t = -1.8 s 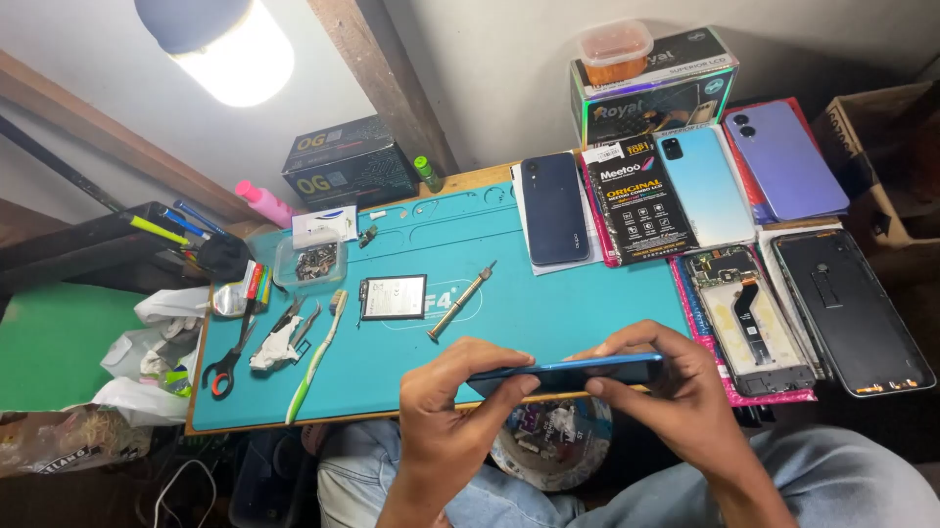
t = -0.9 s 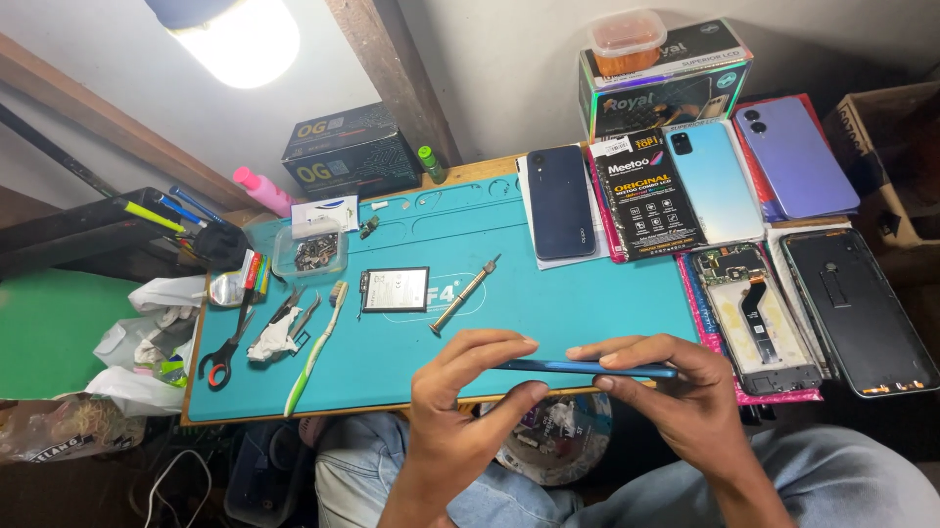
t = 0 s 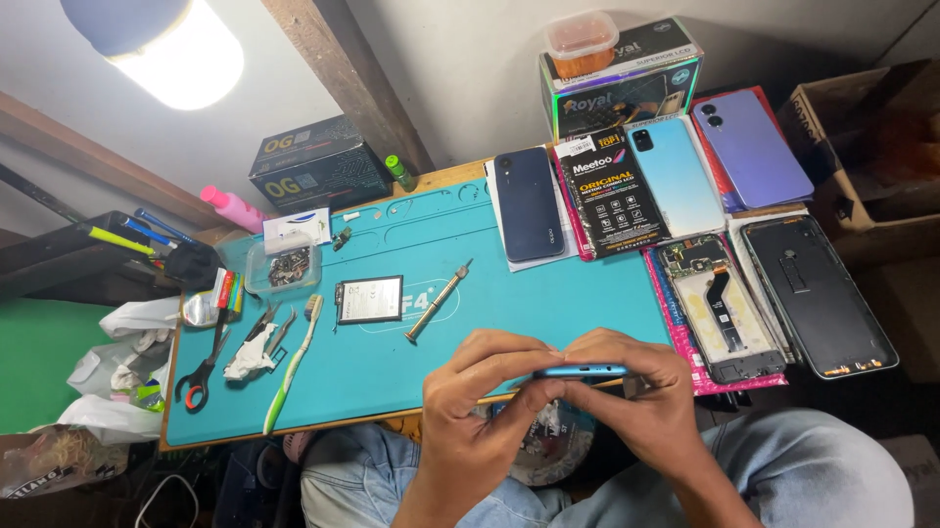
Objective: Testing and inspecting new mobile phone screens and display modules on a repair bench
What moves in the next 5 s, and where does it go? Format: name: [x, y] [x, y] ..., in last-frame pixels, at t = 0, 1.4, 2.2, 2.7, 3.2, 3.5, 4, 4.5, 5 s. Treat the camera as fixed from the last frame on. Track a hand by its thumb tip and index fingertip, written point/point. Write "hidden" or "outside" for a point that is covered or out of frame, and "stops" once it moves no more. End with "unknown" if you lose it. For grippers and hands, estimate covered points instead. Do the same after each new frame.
blue Realme smartphone: [579, 374] [574, 360] [529, 374] [579, 374] [577, 379] [583, 372] [590, 356] [586, 355] [572, 327]
left hand: [563, 381]/[563, 361] [590, 384]/[521, 289] [510, 339]/[503, 318] [522, 334]/[528, 302] [543, 335]/[535, 314] [526, 306]/[540, 306] [537, 315]/[550, 281] [485, 304]/[483, 273] [466, 307]/[469, 296]
right hand: [558, 386]/[563, 366] [594, 357]/[626, 331] [530, 381]/[525, 344] [572, 346]/[522, 384] [563, 362]/[534, 394] [572, 360]/[547, 387] [600, 348]/[555, 368] [595, 333]/[565, 323] [616, 303]/[536, 314]

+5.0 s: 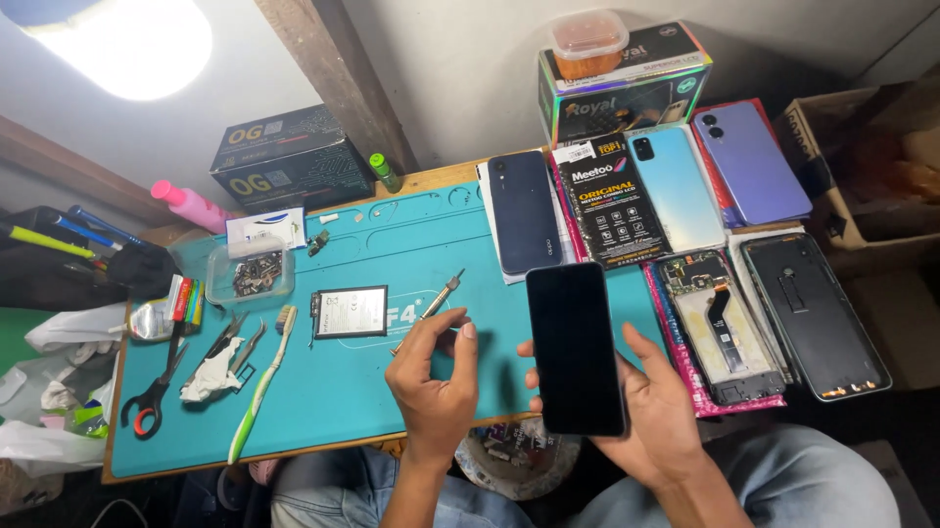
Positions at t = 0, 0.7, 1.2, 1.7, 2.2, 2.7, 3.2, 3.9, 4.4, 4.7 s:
blue Realme smartphone: [576, 349] [681, 308] [591, 346] [567, 357] [560, 360] [569, 356] [564, 366] [557, 381] [546, 396] [562, 399]
small SIM card tray: [244, 373] [244, 373] [244, 373] [244, 373] [229, 383] [331, 378] [456, 360] [482, 346] [479, 353] hidden
left hand: [465, 328]/[466, 316] [273, 356]/[295, 329] [273, 354]/[303, 334] [303, 344]/[307, 333] [254, 377]/[250, 374] [316, 371]/[324, 366] [457, 370]/[445, 357] [474, 351]/[478, 344] [480, 360]/[482, 357] [478, 369]/[501, 304]
right hand: [623, 325]/[536, 333] [733, 302]/[651, 268] [629, 329]/[558, 316] [600, 337]/[536, 334] [589, 334]/[532, 327] [600, 334]/[540, 332] [595, 343]/[528, 344] [586, 355]/[523, 374] [579, 352]/[506, 394] [573, 357]/[517, 367]

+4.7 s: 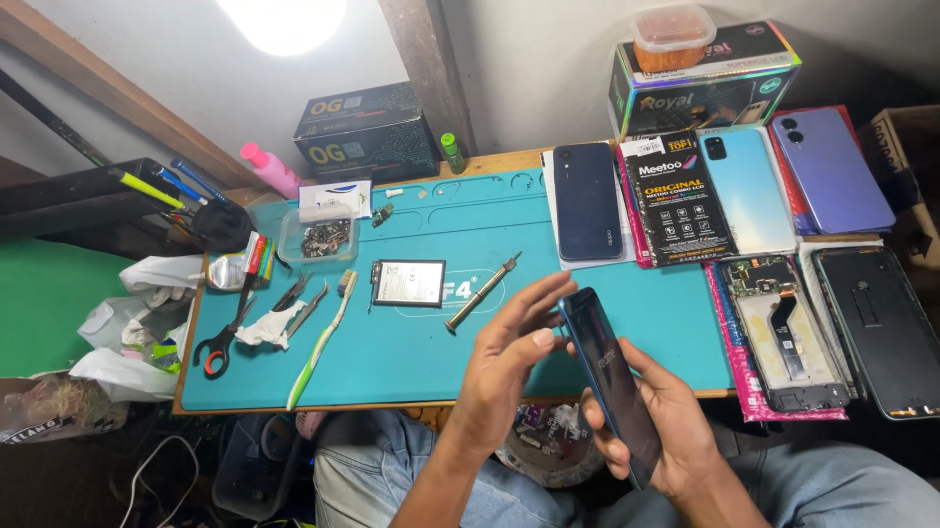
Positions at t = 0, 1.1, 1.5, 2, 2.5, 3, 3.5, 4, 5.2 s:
blue Realme smartphone: [609, 384] [613, 308] [592, 304] [613, 311] [659, 306] [621, 325] [632, 330] [661, 315] [664, 328]
left hand: [548, 332]/[569, 277] [584, 341]/[550, 272] [722, 428]/[701, 299] [763, 391]/[695, 258] [462, 311]/[441, 267] [575, 367]/[536, 300] [680, 359]/[584, 274] [620, 389]/[580, 331] [620, 377]/[624, 396]
right hand: [624, 345]/[566, 348] [657, 298]/[580, 292] [632, 324]/[591, 320] [649, 315]/[575, 304] [711, 292]/[624, 268] [666, 311]/[583, 300] [677, 317]/[623, 303] [713, 305]/[630, 282] [716, 313]/[622, 313]

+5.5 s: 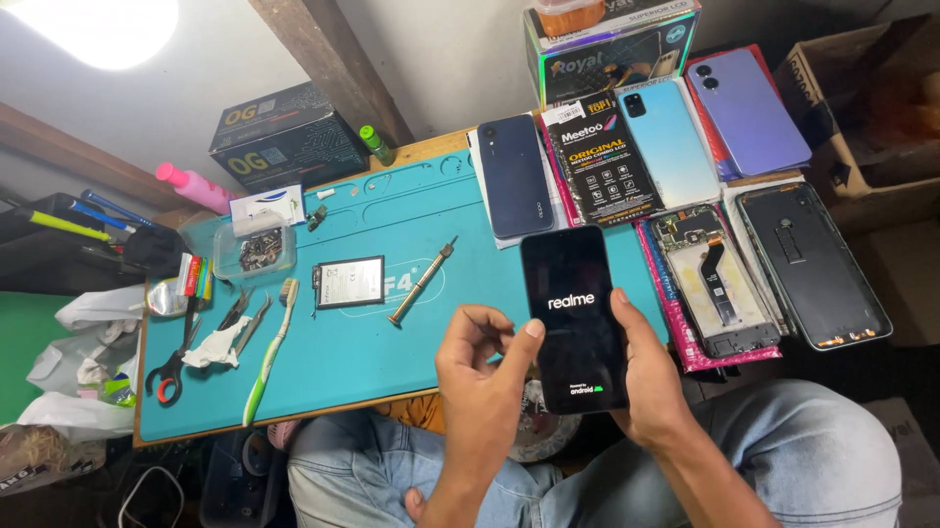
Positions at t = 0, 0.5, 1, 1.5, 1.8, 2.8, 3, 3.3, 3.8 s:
blue Realme smartphone: [574, 320] [545, 342] [550, 343] [535, 353] [534, 356] [570, 301] [576, 296] [576, 287] [605, 215]
left hand: [533, 322]/[510, 336] [511, 259]/[479, 299] [462, 257]/[497, 301] [526, 278]/[506, 291] [512, 267]/[518, 291] [364, 294]/[370, 289] [360, 295]/[366, 290] [352, 295]/[359, 291] [343, 299]/[352, 295]
right hand: [614, 293]/[573, 296] [580, 308]/[503, 374] [585, 299]/[506, 334] [574, 309]/[506, 378] [577, 301]/[501, 379] [613, 277]/[537, 265] [582, 296]/[563, 266] [575, 302]/[577, 260] [564, 241]/[630, 178]

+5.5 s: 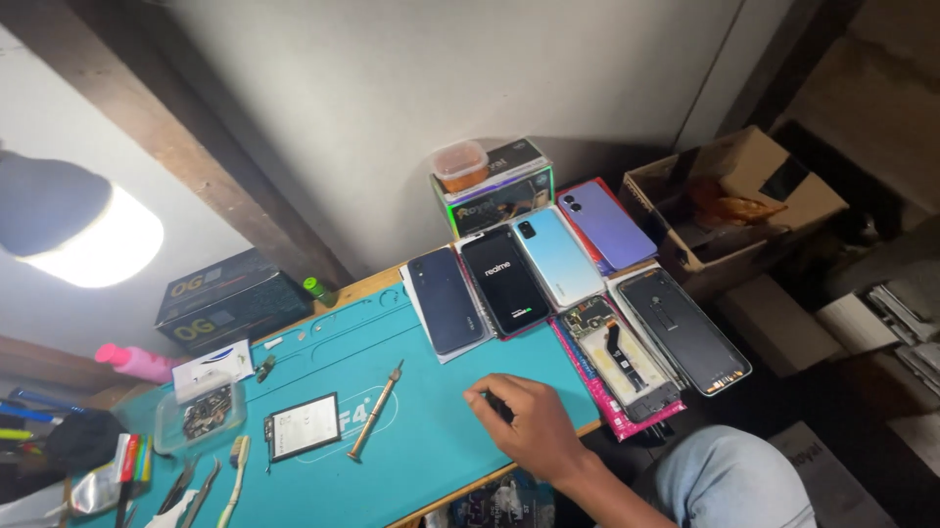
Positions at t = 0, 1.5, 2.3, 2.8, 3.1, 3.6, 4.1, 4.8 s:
right hand: [469, 396]/[466, 400] [472, 391]/[470, 403] [451, 415]/[459, 393] [454, 416]/[465, 404] [454, 413]/[458, 390] stops

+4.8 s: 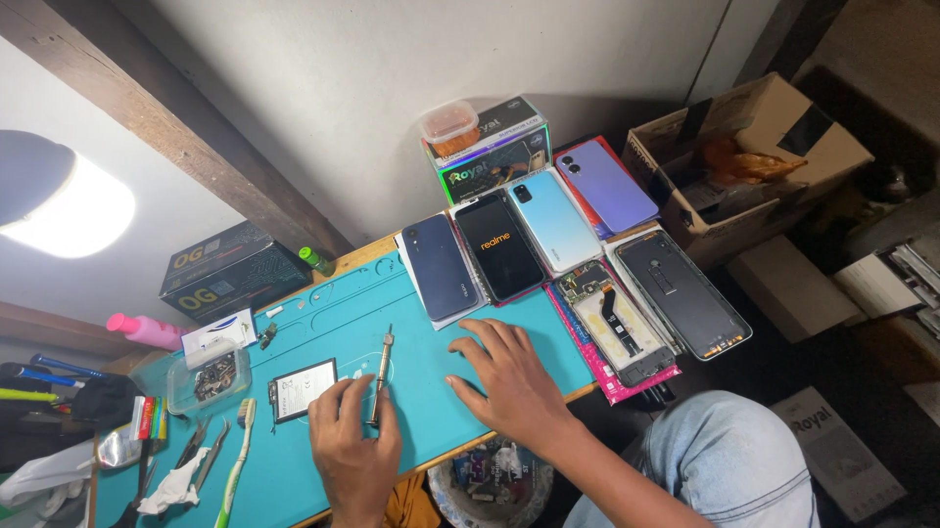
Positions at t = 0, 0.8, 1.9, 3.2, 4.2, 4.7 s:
black phone back cover: [681, 295] [681, 295] [684, 295] [532, 344] [633, 305] [667, 287]
opened phone with exposed battery and white paper backing: hidden hidden hidden [669, 285] [767, 276] [799, 292]
left hand: [382, 395]/[373, 381] [383, 394]/[377, 379] [390, 399]/[375, 377] [510, 346]/[517, 346] [622, 300]/[599, 298] [658, 282]/[634, 288]
right hand: [450, 378]/[453, 352] [517, 326]/[522, 304] [677, 339]/[718, 271] [663, 314]/[694, 263] [750, 314]/[796, 250] [776, 331]/[823, 259]

